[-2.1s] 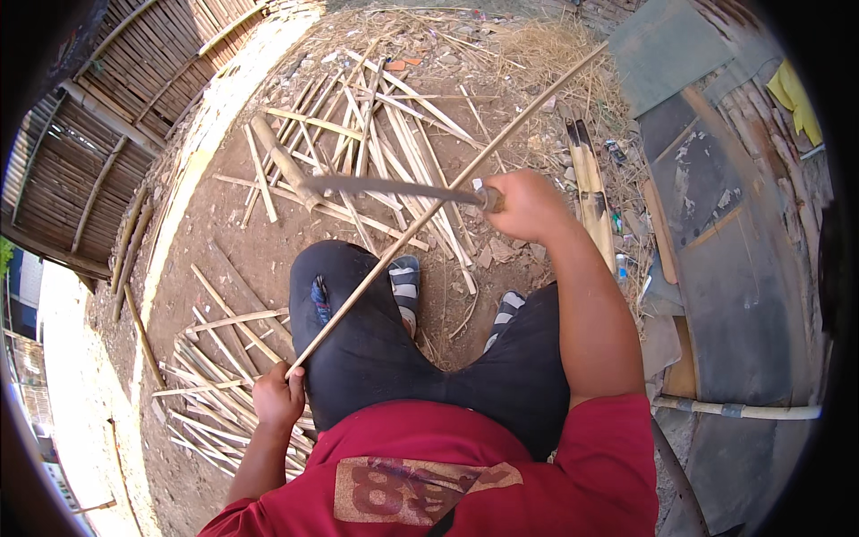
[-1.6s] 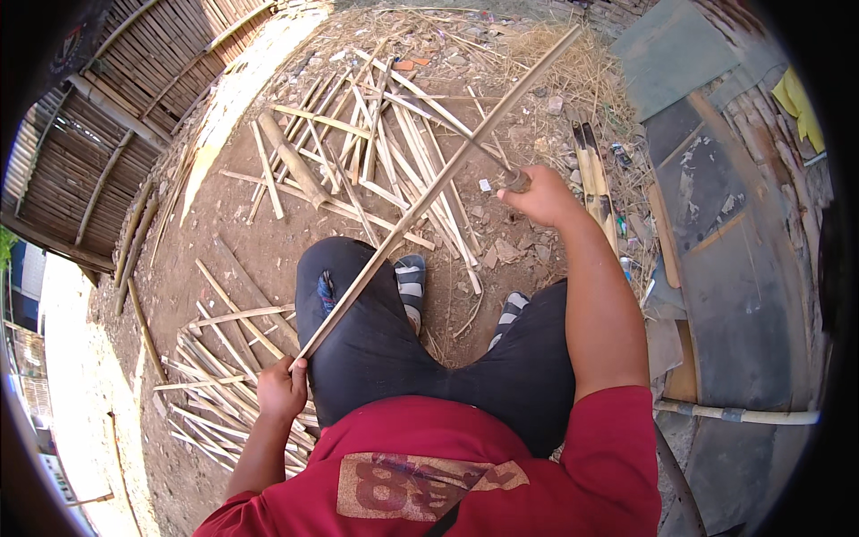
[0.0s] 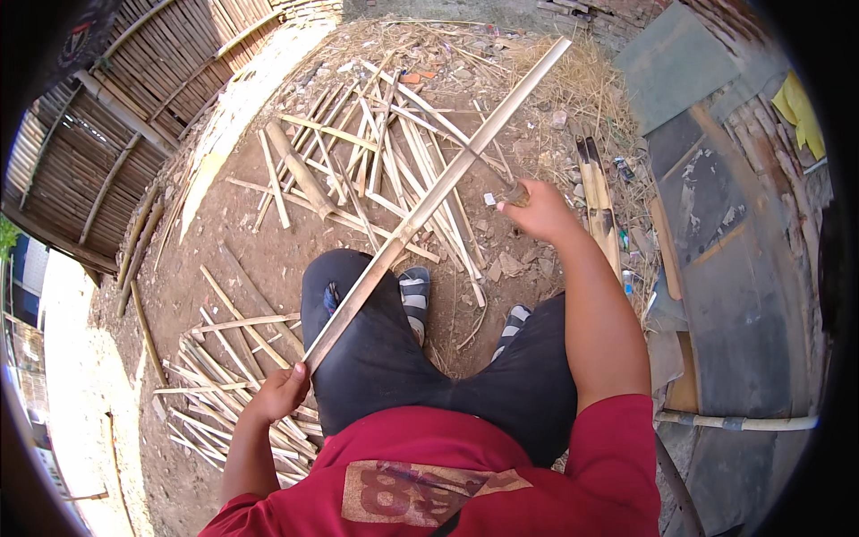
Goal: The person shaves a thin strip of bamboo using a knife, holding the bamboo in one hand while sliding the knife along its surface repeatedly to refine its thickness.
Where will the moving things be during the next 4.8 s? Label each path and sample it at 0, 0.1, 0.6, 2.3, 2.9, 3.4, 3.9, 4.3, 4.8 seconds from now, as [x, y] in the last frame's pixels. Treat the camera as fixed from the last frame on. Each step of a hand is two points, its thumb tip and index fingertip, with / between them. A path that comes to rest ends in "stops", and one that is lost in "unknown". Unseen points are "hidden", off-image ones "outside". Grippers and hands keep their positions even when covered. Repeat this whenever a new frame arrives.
long bamboo strip: [429, 204] [436, 205] [437, 211] [470, 226] [537, 188] [540, 198] [548, 196] stops
long-bladed knife: [472, 150] [407, 225] [443, 182] [598, 115] [617, 126] [585, 123] [591, 122] stops
left hand: [301, 360]/[300, 397] [304, 362]/[304, 397] [301, 361]/[302, 395] [283, 381]/[276, 372] [289, 380]/[277, 355] unknown
right hand: [494, 212]/[503, 192] [484, 236]/[491, 209] [500, 221]/[507, 197] [549, 157]/[550, 161] [571, 154]/[574, 160] [554, 164]/[560, 171] stops

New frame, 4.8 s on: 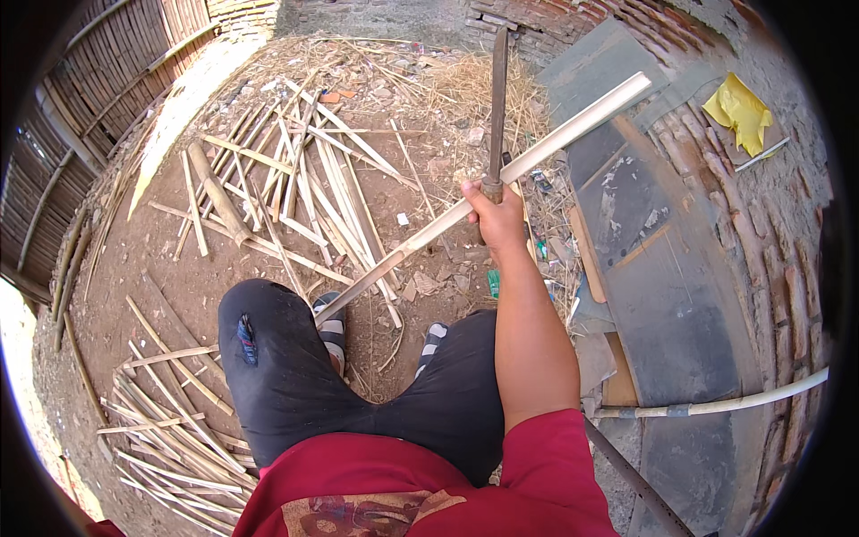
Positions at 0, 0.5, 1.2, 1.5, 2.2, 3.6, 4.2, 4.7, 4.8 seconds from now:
long bamboo strip: [454, 213] [451, 214] [463, 219] [472, 198] [351, 197] [313, 266] [312, 275] [314, 271] [316, 263]
long-bladed knife: [497, 134] [491, 131] [506, 134] [561, 123] [568, 135] [334, 223] [403, 167] [385, 173] [328, 228]
right hand: [462, 182]/[469, 189] [459, 183]/[464, 191] [472, 188]/[477, 195] [494, 172]/[492, 175] [513, 172]/[506, 178] [396, 265]/[406, 245] [419, 227]/[432, 216] [411, 235]/[423, 214] [386, 271]/[399, 238]

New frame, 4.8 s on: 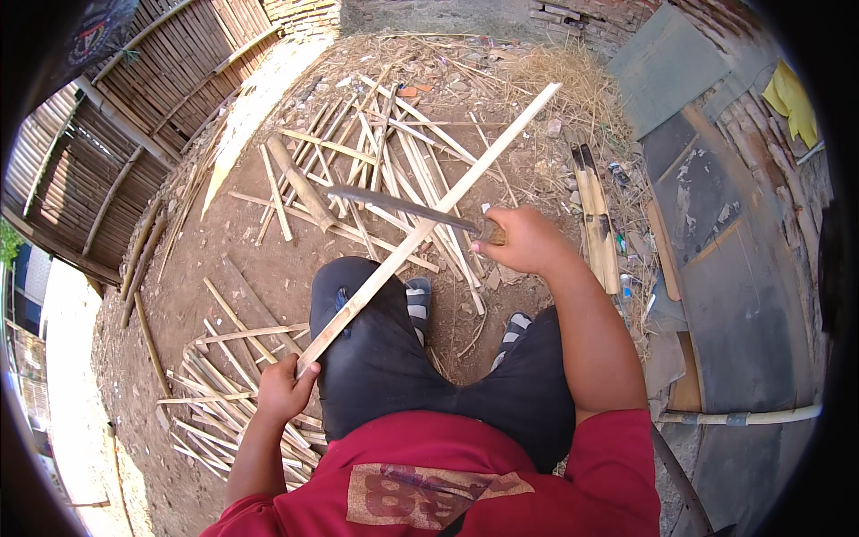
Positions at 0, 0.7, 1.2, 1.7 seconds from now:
long-bladed knife: [421, 211] [456, 169] [467, 151] [457, 162]
left hand: [318, 366]/[296, 378] [319, 351]/[312, 372] [329, 357]/[305, 369] [317, 358]/[293, 371]
right hand: [477, 254]/[489, 223] [495, 217]/[511, 193] [504, 221]/[515, 195] [496, 227]/[498, 202]

